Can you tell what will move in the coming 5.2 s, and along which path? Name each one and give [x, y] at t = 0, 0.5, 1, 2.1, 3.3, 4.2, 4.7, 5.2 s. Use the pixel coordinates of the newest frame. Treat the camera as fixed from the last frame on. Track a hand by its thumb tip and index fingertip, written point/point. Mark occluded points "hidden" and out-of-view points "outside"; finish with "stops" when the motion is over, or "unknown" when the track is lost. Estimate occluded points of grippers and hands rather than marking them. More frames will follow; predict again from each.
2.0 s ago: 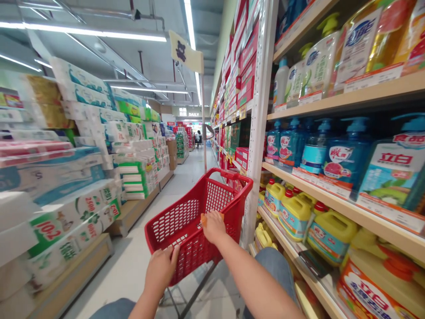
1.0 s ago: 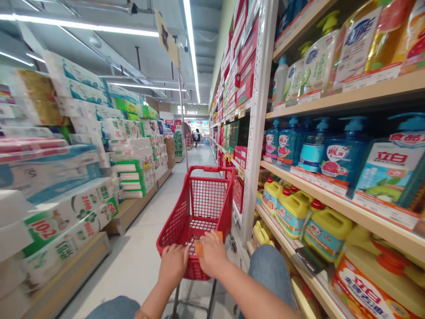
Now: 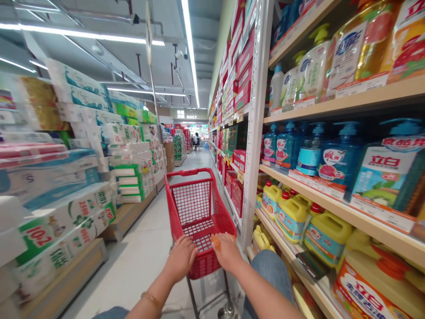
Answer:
small red shopping cart with flag: [198, 220] [195, 220] [196, 221] [191, 225] [189, 236] [192, 235] [189, 229] [179, 227]
orange cloth: [216, 242] [224, 235] [227, 239] [224, 234] [217, 223] [204, 220] [204, 216] [207, 220]
left hand: [199, 248]/[200, 253] [199, 241]/[201, 241] [204, 234]/[201, 238] [202, 231]/[197, 231] [188, 231]/[180, 235] [158, 235]/[162, 233] [163, 233]/[171, 237] [179, 230]/[180, 235]
right hand: [214, 242]/[213, 235] [220, 237]/[220, 234] [226, 239]/[224, 236] [228, 239]/[225, 227] [213, 223]/[214, 216] [200, 221]/[200, 213] [199, 217]/[198, 210] [204, 220]/[204, 209]

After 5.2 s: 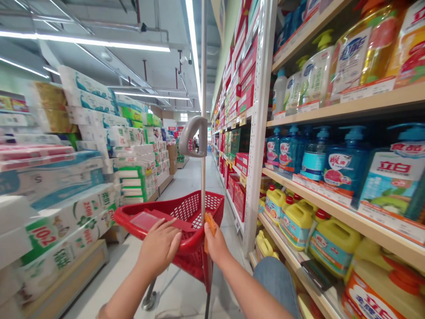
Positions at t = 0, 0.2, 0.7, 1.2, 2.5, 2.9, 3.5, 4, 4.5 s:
small red shopping cart with flag: [182, 230] [176, 227] [181, 226] [184, 230] [204, 226] [201, 227] [197, 230] [194, 229] [196, 232]
orange cloth: [210, 223] [198, 239] [193, 227] [201, 218] [212, 208] [215, 212] [202, 228] stops
left hand: [182, 233]/[183, 238] [191, 232]/[194, 233] [175, 220]/[173, 222] [175, 221]/[177, 218] [189, 222]/[193, 231] [193, 221]/[201, 221] [196, 222]/[198, 226] [194, 226]/[194, 232] [192, 234]/[194, 232]
right hand: [207, 223]/[206, 212] [194, 239]/[200, 217] [190, 234]/[192, 214] [197, 222]/[201, 210] [206, 209]/[209, 203] [209, 215]/[209, 209] [205, 230]/[208, 222] [208, 231]/[210, 216] [204, 231]/[203, 223]

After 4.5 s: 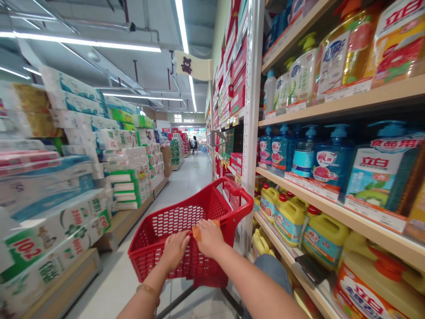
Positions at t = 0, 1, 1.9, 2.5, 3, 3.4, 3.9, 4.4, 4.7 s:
small red shopping cart with flag: [190, 235] [193, 232] [194, 230] [200, 226] [199, 228] [198, 229] [195, 229] [193, 231] [186, 229]
orange cloth: [198, 232] [195, 231] [199, 237] [201, 255] [212, 253] [220, 248] [218, 252] [225, 249] [221, 255]
left hand: [187, 236]/[189, 234] [173, 259]/[172, 270] [180, 258]/[179, 268] [191, 252]/[188, 263] [203, 258]/[197, 269] [204, 260]/[199, 271] [199, 254]/[199, 260] [198, 243]/[197, 249] [198, 240]/[195, 247]
right hand: [198, 233]/[197, 225] [191, 233]/[195, 235] [196, 238]/[200, 239] [204, 259]/[204, 252] [213, 254]/[214, 251] [219, 246]/[221, 249] [216, 251]/[216, 254] [222, 248]/[222, 250] [219, 253]/[217, 247]

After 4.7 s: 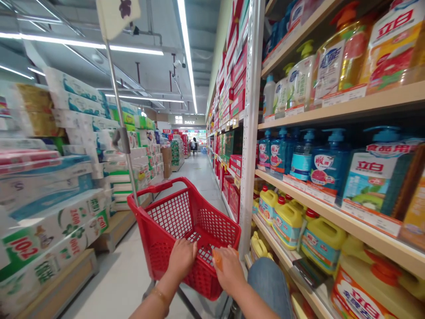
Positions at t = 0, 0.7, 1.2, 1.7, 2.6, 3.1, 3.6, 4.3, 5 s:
small red shopping cart with flag: [184, 232] [176, 238] [174, 246] [169, 249] [180, 250] [184, 244] [187, 239] [188, 227] [188, 225]
orange cloth: [218, 259] [224, 253] [228, 240] [215, 239] [201, 237] [199, 230] [200, 225] [193, 247] [181, 233]
left hand: [195, 243]/[193, 250] [181, 238]/[179, 242] [186, 242]/[180, 244] [179, 240]/[170, 246] [158, 249]/[154, 232] [144, 243]/[145, 241] [152, 244]/[163, 241] [162, 231]/[167, 239] [174, 218]/[177, 217]
right hand: [217, 257]/[215, 250] [224, 250]/[222, 252] [228, 237]/[228, 241] [216, 239]/[216, 237] [198, 237]/[197, 233] [197, 232]/[198, 223] [196, 223]/[195, 220] [191, 246]/[196, 226] [179, 240]/[187, 218]

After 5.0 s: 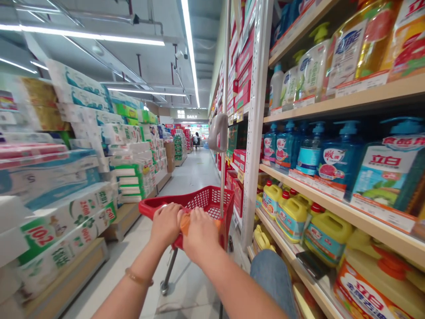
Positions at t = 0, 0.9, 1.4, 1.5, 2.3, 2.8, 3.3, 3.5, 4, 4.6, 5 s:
small red shopping cart with flag: [194, 217] [199, 225] [197, 225] [199, 224] [202, 229] [202, 227] [197, 228] [193, 228] [187, 230] [182, 235] [185, 236]
orange cloth: [187, 224] [190, 227] [187, 220] [195, 215] [201, 213] [210, 212] [211, 218] [202, 227] [198, 225] [206, 220] [206, 220]
left hand: [180, 211]/[183, 209] [186, 213]/[185, 218] [174, 214]/[174, 220] [174, 215]/[172, 223] [178, 225]/[179, 239] [187, 228]/[184, 244] [191, 222]/[200, 227] [199, 222]/[203, 227] [198, 221]/[201, 228] [180, 227]/[182, 232] [184, 235]/[183, 240]
right hand: [186, 232]/[193, 210] [190, 234]/[197, 209] [185, 224]/[191, 207] [193, 218]/[198, 209] [198, 213]/[201, 211] [205, 214]/[206, 207] [206, 217]/[208, 215] [199, 227]/[204, 222] [202, 227]/[207, 222] [208, 223]/[210, 217] [206, 225]/[207, 212]

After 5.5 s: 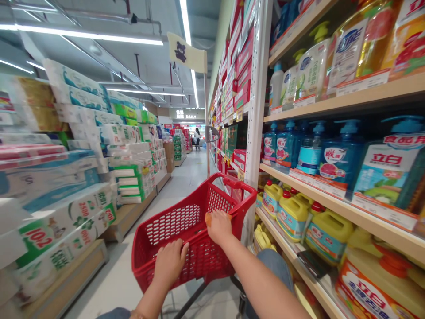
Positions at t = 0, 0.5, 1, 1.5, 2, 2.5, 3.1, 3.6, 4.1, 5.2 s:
small red shopping cart with flag: [195, 235] [197, 233] [198, 229] [200, 229] [204, 225] [204, 224] [201, 223] [196, 225] [190, 225] [178, 241]
orange cloth: [209, 219] [206, 224] [199, 233] [203, 246] [215, 251] [224, 244] [229, 236] [228, 237] [230, 238] [221, 232]
left hand: [187, 245]/[184, 248] [178, 254]/[173, 263] [186, 263]/[182, 276] [199, 268]/[192, 272] [199, 264]/[191, 270] [203, 262]/[199, 268] [209, 260]/[208, 261] [212, 259]/[207, 256] [211, 243]/[207, 243] [191, 235]/[186, 240]
right hand: [208, 225]/[210, 218] [204, 231]/[206, 219] [198, 237]/[199, 231] [202, 248]/[203, 239] [217, 253]/[217, 247] [224, 248]/[223, 242] [228, 236]/[228, 236] [227, 236]/[228, 238] [228, 236]/[228, 241] [222, 232]/[221, 228]

